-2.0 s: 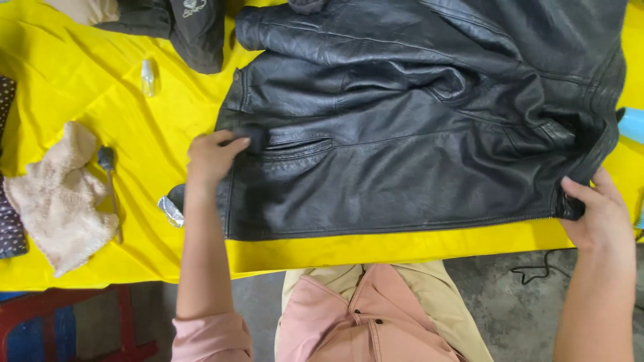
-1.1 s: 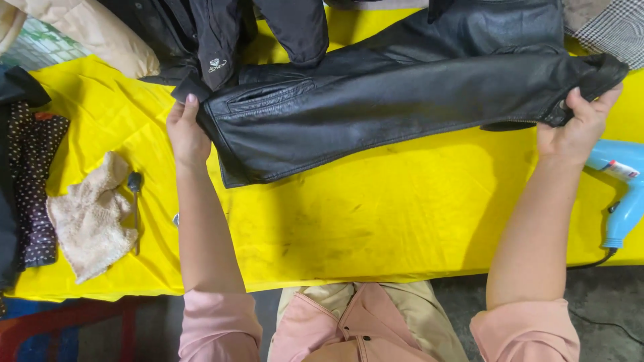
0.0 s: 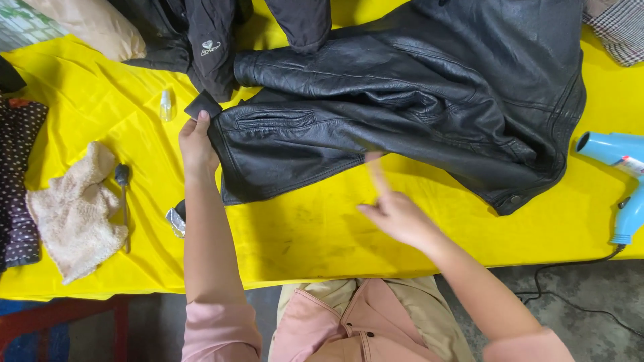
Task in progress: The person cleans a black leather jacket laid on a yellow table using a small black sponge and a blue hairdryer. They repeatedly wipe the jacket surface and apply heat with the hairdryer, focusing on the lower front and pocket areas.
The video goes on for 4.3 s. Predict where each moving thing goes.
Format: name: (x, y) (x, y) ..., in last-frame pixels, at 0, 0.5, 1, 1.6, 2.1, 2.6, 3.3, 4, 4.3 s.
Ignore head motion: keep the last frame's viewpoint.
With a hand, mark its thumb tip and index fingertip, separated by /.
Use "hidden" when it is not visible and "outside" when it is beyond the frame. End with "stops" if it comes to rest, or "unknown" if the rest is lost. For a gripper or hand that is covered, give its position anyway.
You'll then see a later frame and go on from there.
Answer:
black leather jacket: (423, 101) (420, 110) (429, 126) (423, 145) (408, 150) stops
small black sponge: (202, 106) (221, 144) (219, 162) (266, 246) (365, 232) hidden hidden hidden hidden
left hand: (205, 114)/(206, 113) (222, 146)/(225, 141) (222, 169)/(222, 162) (271, 251)/(261, 241) (355, 237)/(360, 225) (388, 184)/(394, 181) (386, 180)/(384, 191) (403, 177)/(401, 190) (368, 168)/(366, 183)
right hand: (364, 206)/(374, 160) (553, 149)/(566, 161) (617, 132)/(611, 108) (513, 191)/(575, 141) (430, 206)/(427, 190) (427, 204)/(421, 189) stops

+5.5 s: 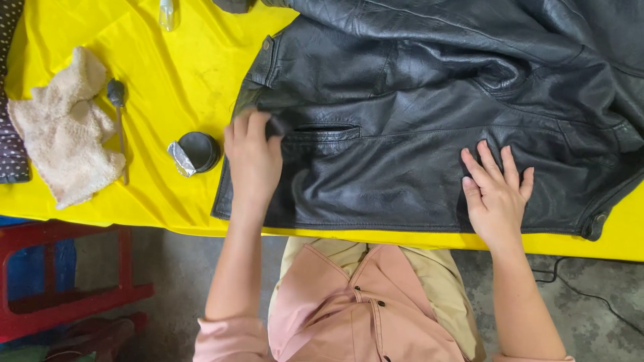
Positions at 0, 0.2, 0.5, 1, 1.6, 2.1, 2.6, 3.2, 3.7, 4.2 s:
small black sponge: (277, 126) (282, 105) hidden hidden hidden hidden hidden (370, 219) hidden hidden
left hand: (275, 138)/(271, 121) (272, 107)/(275, 90) (267, 85)/(268, 82) (378, 115)/(379, 108) (374, 120)/(374, 129) (303, 118)/(307, 122) (359, 206)/(369, 198) (358, 219)/(368, 211) (336, 144)/(350, 135) (402, 139)/(401, 139)
right hand: (468, 178)/(464, 154) (466, 178)/(467, 152) (464, 178)/(474, 149) (458, 135)/(442, 119) (461, 130)/(443, 117) (469, 139)/(444, 117) (483, 130)/(462, 117) (481, 130)/(461, 119) (477, 126)/(459, 120) (479, 128)/(456, 120)

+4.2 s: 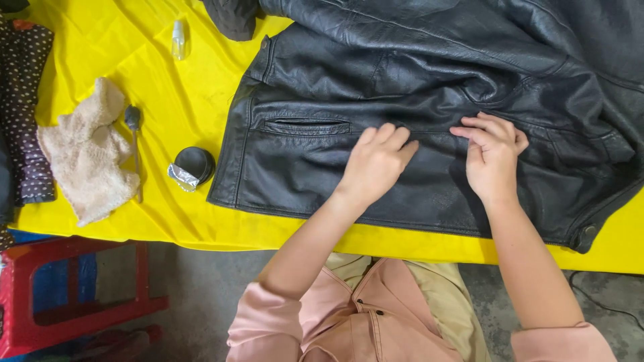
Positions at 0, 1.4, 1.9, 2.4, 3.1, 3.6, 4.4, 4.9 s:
small black sponge: hidden (276, 202) (278, 201) (274, 201) (275, 202) (277, 199) (267, 199) (260, 201)
blue hairdryer: hidden outside hidden hidden (498, 222) (492, 217) (472, 199) (431, 191)
left hand: (398, 151)/(397, 151) (264, 213)/(264, 197) (267, 212)/(268, 198) (264, 213)/(261, 196) (265, 210)/(263, 196) (268, 209)/(268, 195) (257, 211)/(252, 195) (253, 212)/(246, 198)

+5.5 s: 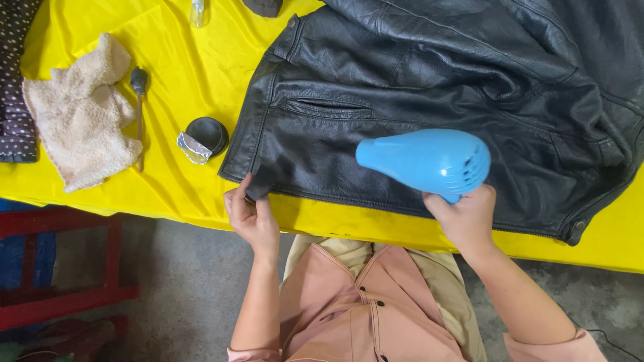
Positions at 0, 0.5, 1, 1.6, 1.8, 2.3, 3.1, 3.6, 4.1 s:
blue hairdryer: (431, 161) (411, 173) (404, 178) (517, 188) (509, 179) (366, 144) (445, 170) (482, 151) (358, 106)
left hand: (259, 192)/(248, 176) (259, 192)/(248, 178) (261, 193)/(249, 178) (260, 190)/(248, 178) (259, 190)/(247, 178) (255, 194)/(242, 181) (255, 189)/(244, 179) (255, 191)/(244, 179) (253, 200)/(237, 185)
right hand: (430, 192)/(447, 206) (413, 193)/(431, 209) (411, 200)/(435, 217) (511, 218)/(530, 238) (505, 209)/(530, 231) (379, 170)/(399, 182) (455, 204)/(478, 218) (484, 186)/(498, 191) (366, 142)/(380, 146)

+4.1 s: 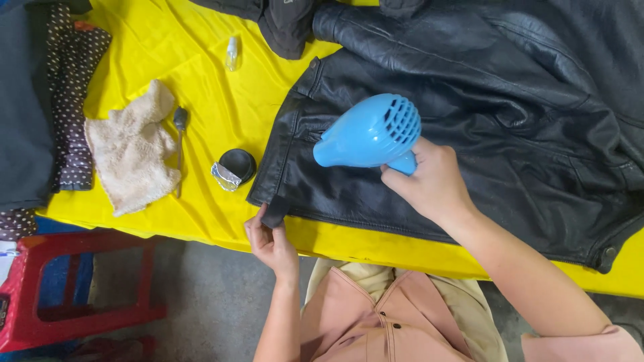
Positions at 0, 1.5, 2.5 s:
blue hairdryer: (372, 134) (470, 188) (458, 190)
right hand: (380, 166)/(393, 169) (489, 218)/(509, 224) (464, 214)/(491, 231)

